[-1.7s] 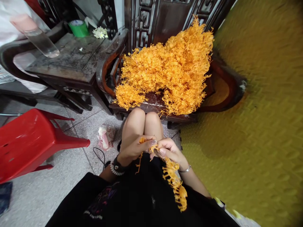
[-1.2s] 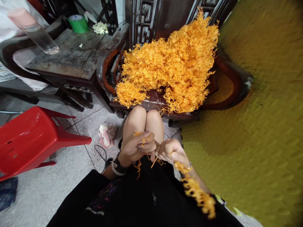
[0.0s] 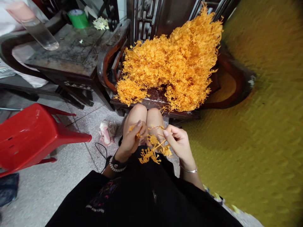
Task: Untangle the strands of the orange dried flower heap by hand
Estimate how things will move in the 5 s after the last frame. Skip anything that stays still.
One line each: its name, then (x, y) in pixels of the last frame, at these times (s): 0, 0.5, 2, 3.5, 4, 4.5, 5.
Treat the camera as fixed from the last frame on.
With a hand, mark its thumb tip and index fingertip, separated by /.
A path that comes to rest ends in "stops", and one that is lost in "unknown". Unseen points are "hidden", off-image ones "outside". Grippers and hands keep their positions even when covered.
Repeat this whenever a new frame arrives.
orange flower sprig: (153, 148) (149, 139) (150, 153) (152, 139) (154, 139) (154, 140) (159, 146)
left hand: (142, 121)/(141, 135) (146, 122)/(150, 127) (148, 131)/(142, 139) (150, 128)/(146, 134) (157, 139)/(156, 138) (153, 131)/(151, 136) (142, 125)/(140, 135)
right hand: (163, 131)/(168, 141) (160, 127)/(167, 137) (153, 141)/(159, 150) (155, 130)/(163, 139) (156, 129)/(167, 136) (154, 137)/(155, 143) (172, 142)/(174, 151)

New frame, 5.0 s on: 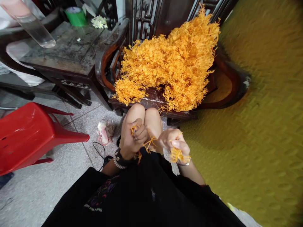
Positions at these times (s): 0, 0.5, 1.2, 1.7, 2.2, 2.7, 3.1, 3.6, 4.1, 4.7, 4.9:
orange flower sprig: (156, 145) (171, 131) (162, 135) (160, 138) (164, 135) (166, 140) (168, 143) (162, 149) (163, 145) (162, 143) (161, 142)
left hand: (140, 124)/(137, 134) (154, 128)/(155, 130) (164, 134)/(160, 140) (147, 123)/(151, 131) (169, 139)/(160, 139) (162, 131)/(159, 139) (165, 133)/(161, 142) (156, 129)/(151, 142) (156, 130)/(159, 136) (166, 143)/(158, 146) (167, 142)/(160, 147)
right hand: (169, 141)/(171, 151) (178, 124)/(178, 133) (162, 130)/(166, 139) (175, 123)/(176, 135) (169, 123)/(170, 129) (164, 127)/(164, 135) (164, 131)/(167, 142) (168, 131)/(171, 144) unknown

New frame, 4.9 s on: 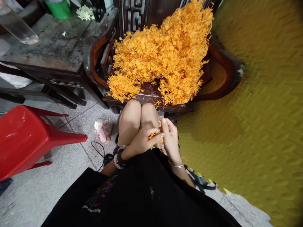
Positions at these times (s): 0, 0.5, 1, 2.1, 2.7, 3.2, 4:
orange flower sprig: (158, 136) (154, 134) (154, 136) (156, 127) (158, 130) (152, 129) (150, 133)
left hand: (163, 135)/(156, 141) (154, 127)/(151, 135) (154, 131)/(150, 135) (150, 123)/(149, 128) (153, 125)/(151, 133) (148, 125)/(145, 131) (139, 116)/(138, 123)
right hand: (163, 119)/(161, 128) (157, 129)/(157, 134) (153, 136)/(154, 139) (169, 118)/(168, 122) (163, 125)/(160, 130) (150, 132)/(154, 138) (167, 122)/(169, 132)

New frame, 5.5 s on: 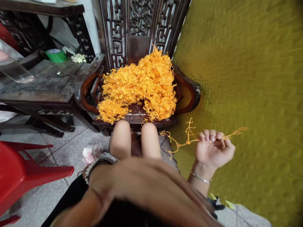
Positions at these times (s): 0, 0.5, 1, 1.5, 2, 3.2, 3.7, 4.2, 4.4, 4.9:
orange flower sprig: hidden hidden hidden (150, 113) (148, 118) (141, 109) (141, 109) (148, 106) (139, 105) (139, 105)

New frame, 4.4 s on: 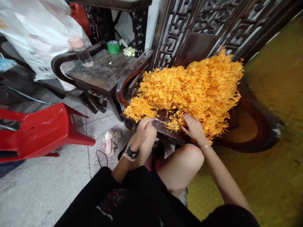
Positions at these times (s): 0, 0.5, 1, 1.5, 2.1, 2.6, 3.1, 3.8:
orange flower sprig: (174, 122) (174, 122) (174, 122) (179, 130) (179, 131) (176, 129) (173, 131) (168, 142)
left hand: (150, 121)/(154, 118) (154, 125)/(156, 126) (168, 123)/(166, 119) (179, 137)/(180, 141) (174, 139)/(174, 144) (179, 136)/(179, 141) (172, 133)/(174, 134) (166, 134)/(169, 126)
right hand: (182, 125)/(183, 114) (183, 121)/(184, 111) (191, 123)/(194, 112) (192, 129)/(195, 117) (198, 128)/(199, 119) (187, 132)/(192, 119) (209, 118)/(205, 130) (196, 141)/(196, 145)

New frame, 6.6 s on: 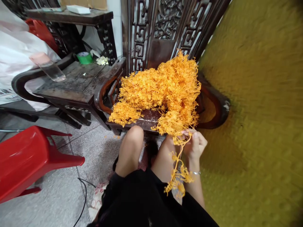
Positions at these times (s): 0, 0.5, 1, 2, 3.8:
orange flower sprig: (178, 167) (150, 155) (141, 157) (146, 176) (129, 178)
right hand: (194, 132)/(186, 136) (171, 137)/(165, 137) (153, 154)/(152, 153) (143, 136)/(148, 146) (133, 144)/(136, 150)

